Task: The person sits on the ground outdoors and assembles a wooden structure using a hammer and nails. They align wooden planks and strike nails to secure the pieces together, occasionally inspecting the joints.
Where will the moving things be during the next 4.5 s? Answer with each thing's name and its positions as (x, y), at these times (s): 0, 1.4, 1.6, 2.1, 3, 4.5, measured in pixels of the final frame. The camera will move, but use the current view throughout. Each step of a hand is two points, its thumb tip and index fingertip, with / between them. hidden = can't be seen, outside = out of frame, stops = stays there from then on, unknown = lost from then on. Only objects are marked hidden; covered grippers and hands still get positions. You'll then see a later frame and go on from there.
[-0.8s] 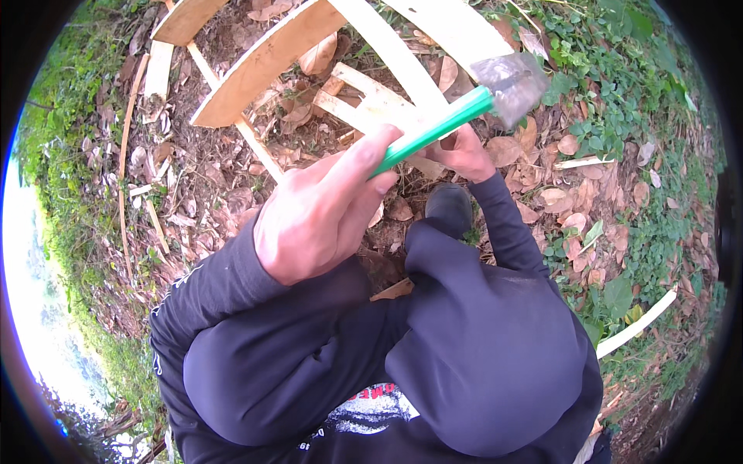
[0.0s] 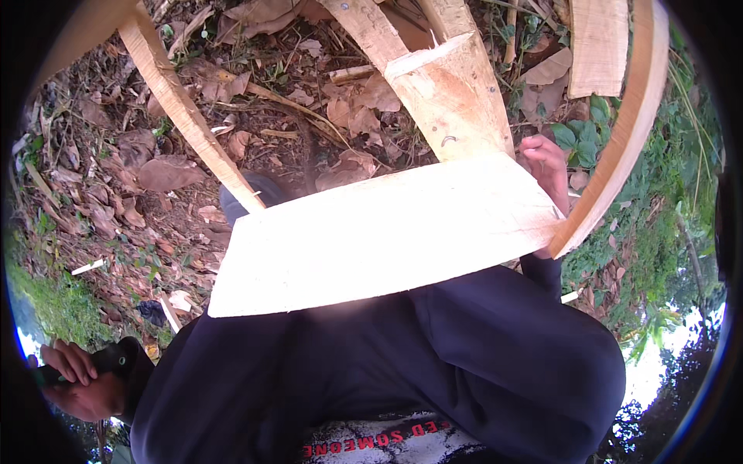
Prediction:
green-handled claw hammer: (58, 374) (234, 166) (284, 189) (260, 200) (250, 183) (236, 203)
wooden frame of curved planks: (389, 232) (406, 254) (405, 245) (392, 248) stops
right hand: (513, 189)/(527, 148) (626, 107)/(586, 104) (613, 100)/(574, 90) (589, 174)/(539, 136) (532, 198)/(514, 151) (560, 195)/(540, 146)

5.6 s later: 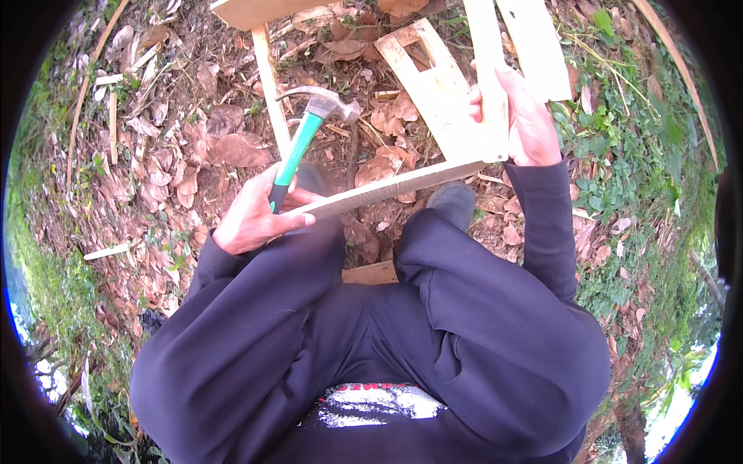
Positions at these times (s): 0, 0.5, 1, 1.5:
green-handled claw hammer: (300, 145) (289, 176) (252, 149) (232, 163)
wooden frame of curved planks: (389, 188) (388, 191) (449, 151) (508, 159)
left hand: (311, 217)/(297, 187) (296, 228)/(286, 205) (271, 197)/(255, 193) (190, 153)/(189, 130)
right hand: (506, 70)/(481, 70) (511, 50)/(494, 68) (559, 27)/(554, 43) (663, 45)/outside

